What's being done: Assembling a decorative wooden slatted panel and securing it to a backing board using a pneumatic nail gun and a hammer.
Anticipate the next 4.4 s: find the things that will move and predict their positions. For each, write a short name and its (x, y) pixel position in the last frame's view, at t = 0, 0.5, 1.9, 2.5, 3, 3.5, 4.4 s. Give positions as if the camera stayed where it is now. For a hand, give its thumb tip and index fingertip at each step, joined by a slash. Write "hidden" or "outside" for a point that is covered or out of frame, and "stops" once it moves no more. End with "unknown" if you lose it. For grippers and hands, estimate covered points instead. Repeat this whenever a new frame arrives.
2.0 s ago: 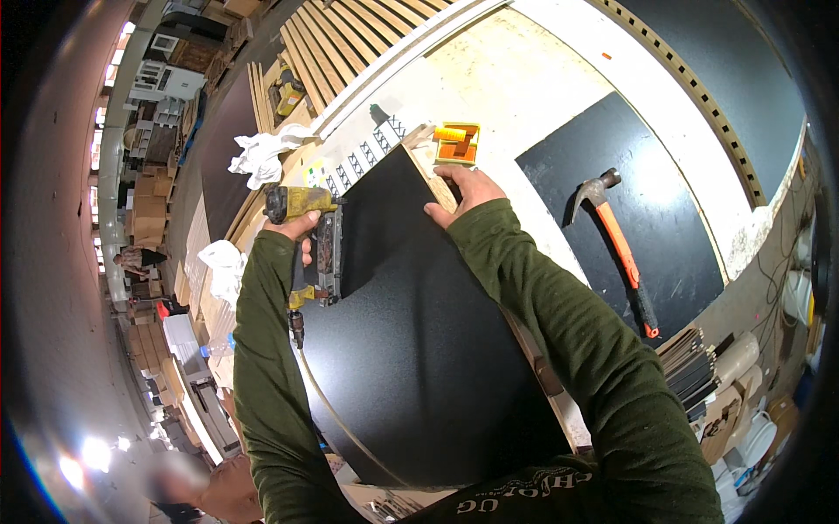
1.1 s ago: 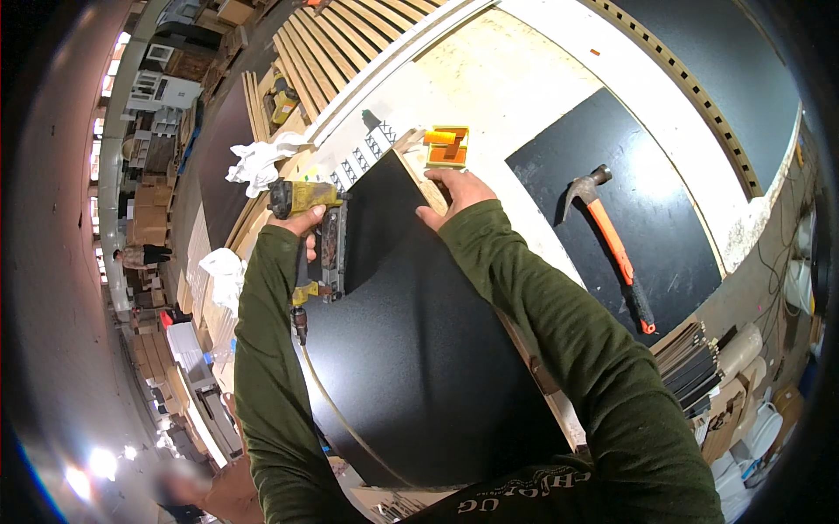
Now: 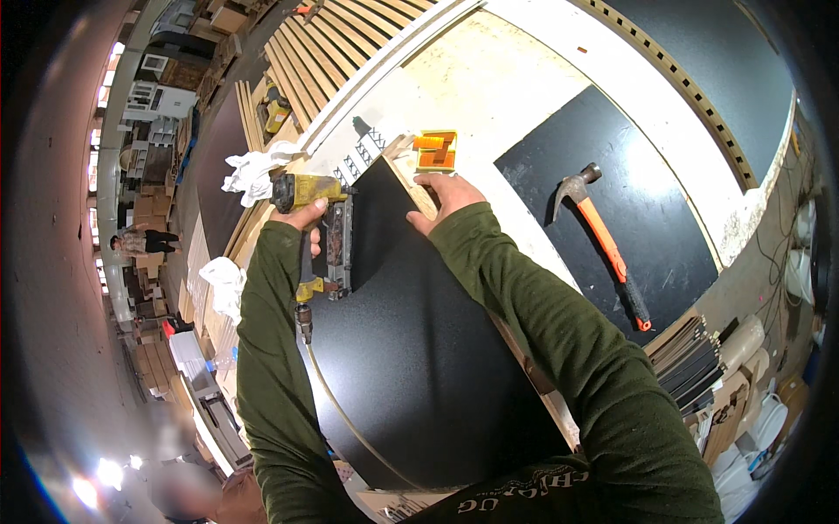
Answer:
yellow pneumatic nail gun with air hose: (324, 223) (320, 220) (330, 208) (331, 204) (346, 190) (352, 273) hidden
left hand: (324, 204)/(320, 208) (327, 201)/(325, 209) (340, 188)/(336, 195) (340, 179)/(335, 191) (350, 167)/(345, 179) (370, 263)/(367, 244) (444, 491)/(435, 471)
right hand: (417, 215)/(426, 181) (415, 213)/(423, 175) (418, 213)/(425, 180) (416, 214)/(424, 181) (415, 213)/(423, 178) (424, 214)/(432, 179) (469, 336)/(444, 275)

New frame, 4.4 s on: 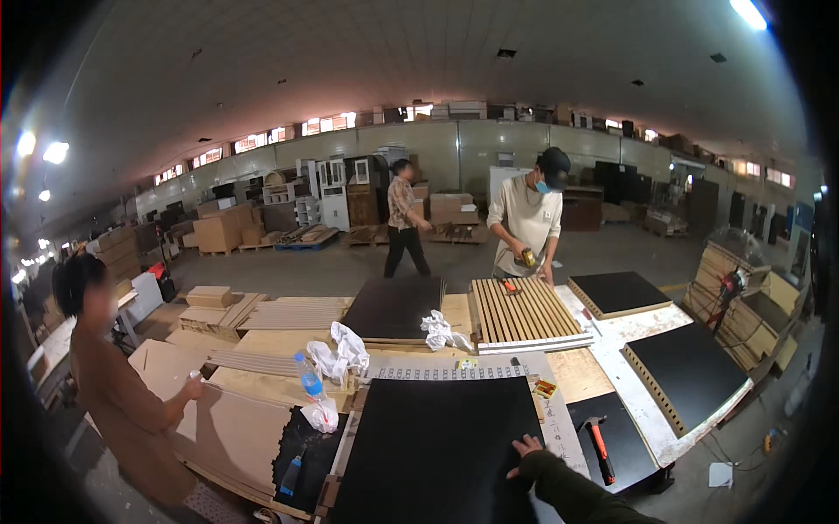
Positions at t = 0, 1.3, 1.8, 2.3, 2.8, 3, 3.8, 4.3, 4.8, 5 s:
yellow pneumatic nail gun with air hose: hidden (333, 523) (424, 519) (479, 511) (477, 517) (470, 521) outside outside hidden hidden
left hand: outside outside outside/(389, 520) outside/(439, 507) outside/(424, 517) outside outside outside outside outside
right hand: (508, 477)/(515, 440) outside outside (480, 514)/(479, 517) (476, 523)/outside outside outside outside unknown

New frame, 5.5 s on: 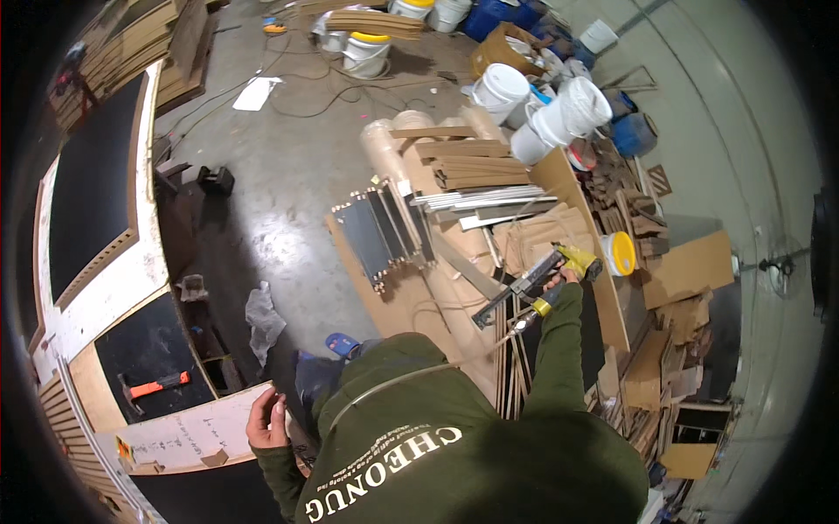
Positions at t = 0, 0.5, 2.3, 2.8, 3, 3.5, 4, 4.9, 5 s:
yellow pneumatic nail gun with air hose: (552, 272) (441, 215) (387, 222) (297, 360) (287, 421) outside outside stops
copper-orange strip of nails: hidden hidden hidden (194, 455) (228, 500) outside outside stops
left hand: (279, 403)/(273, 390) (169, 388)/(166, 380) (131, 410)/(124, 400) (199, 468)/(180, 444) (236, 510)/(214, 493) outside outside stops
right hand: (566, 265)/(562, 267) (435, 203)/(436, 206) (407, 228)/(397, 247) (321, 341)/(325, 371) (305, 403)/(309, 426) (324, 519)/(338, 522) outside stops

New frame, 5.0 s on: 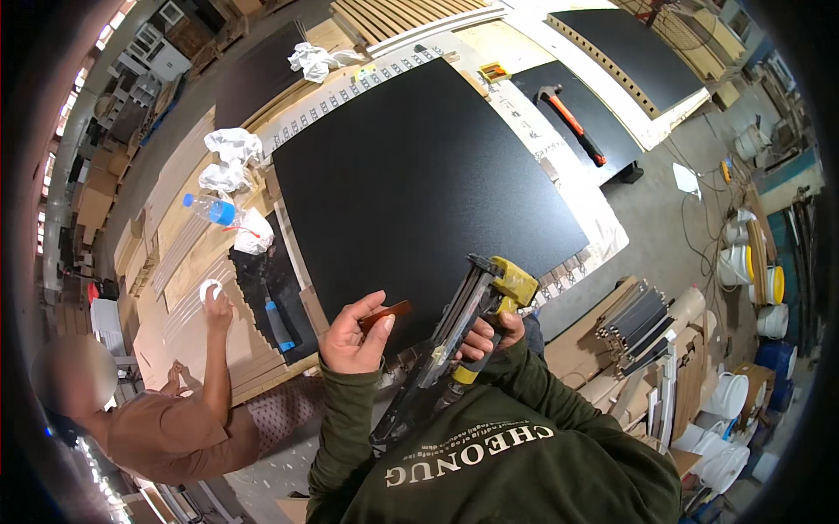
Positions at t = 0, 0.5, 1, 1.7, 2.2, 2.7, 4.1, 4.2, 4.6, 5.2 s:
yellow pneumatic nail gun with air hose: (477, 308) (474, 317) (485, 321) (483, 322) (486, 325) (488, 325) (438, 325) (415, 333) (377, 382) (328, 329)
copper-orange strip of nails: (384, 314) (454, 308) (467, 315) (465, 322) (459, 325) (455, 319) hidden hidden hidden hidden
left hand: (386, 318)/(378, 296) (445, 311)/(439, 314) (462, 316)/(451, 324) (456, 351)/(452, 316) (452, 367)/(447, 328) (471, 381)/(433, 295) (386, 382)/(374, 358) (423, 392)/(380, 352) (393, 392)/(385, 378) (342, 336)/(337, 331)
right hand: (509, 314)/(495, 335) (509, 324)/(494, 345) (513, 329)/(497, 349) (508, 331)/(496, 350) (507, 333)/(494, 354) (511, 329)/(498, 349) (435, 363)/(435, 356) (412, 390)/(403, 361) (432, 386)/(416, 364) (429, 91)/(450, 62)

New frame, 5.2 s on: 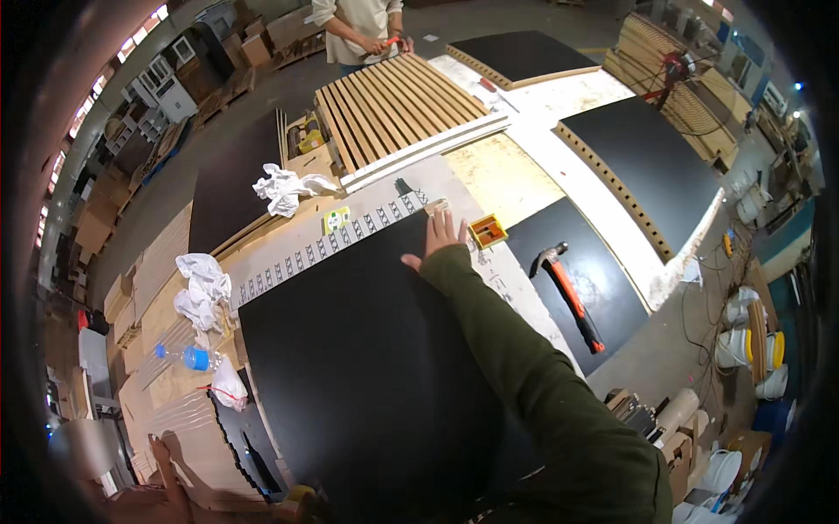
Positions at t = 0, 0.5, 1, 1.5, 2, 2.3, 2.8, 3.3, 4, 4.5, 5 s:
yellow pneumatic nail gun with air hose: (302, 504) (251, 380) (309, 251) (310, 256) (338, 244) (338, 244) (342, 237) (351, 238) (366, 232) (369, 228) (381, 223)
left hand: (314, 512)/(310, 506) (253, 384)/(246, 357) (322, 247)/(318, 247) (320, 252)/(316, 253) (352, 239)/(349, 243) (351, 239)/(348, 242) (354, 231)/(353, 236) (362, 232)/(360, 235) (377, 225)/(374, 229) (382, 221)/(379, 223) (394, 216)/(388, 219)
right hand: (409, 256)/(436, 215) (400, 277)/(420, 233) (450, 277)/(462, 245) (455, 267)/(462, 243) stops

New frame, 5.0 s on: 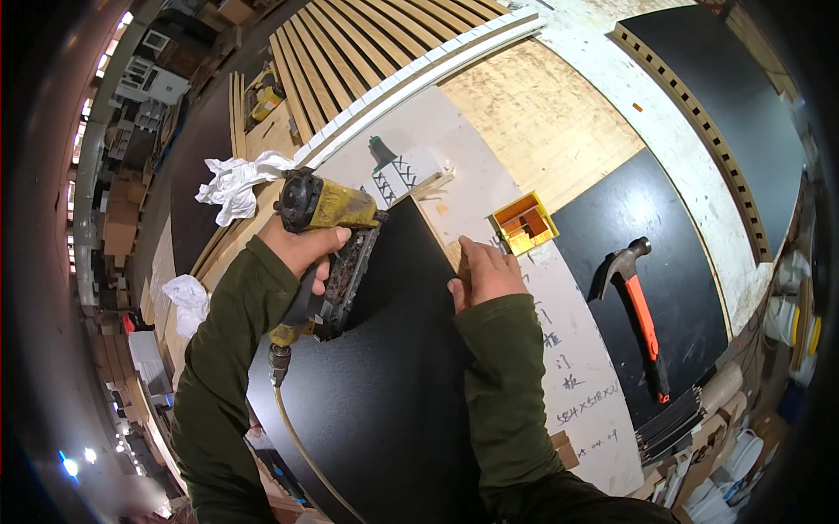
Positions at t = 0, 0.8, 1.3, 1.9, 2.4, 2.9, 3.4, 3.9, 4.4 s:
yellow pneumatic nail gun with air hose: (329, 245) (346, 232) (347, 231) (242, 330) (268, 305) (274, 300) (246, 309) (263, 310) (257, 312)
left hand: (346, 232)/(345, 230) (367, 220)/(367, 216) (371, 217)/(370, 215) (254, 329)/(246, 299) (278, 296)/(281, 289) (284, 291)/(287, 285) (253, 293)/(259, 285) (270, 300)/(273, 291) (268, 300)/(272, 293)

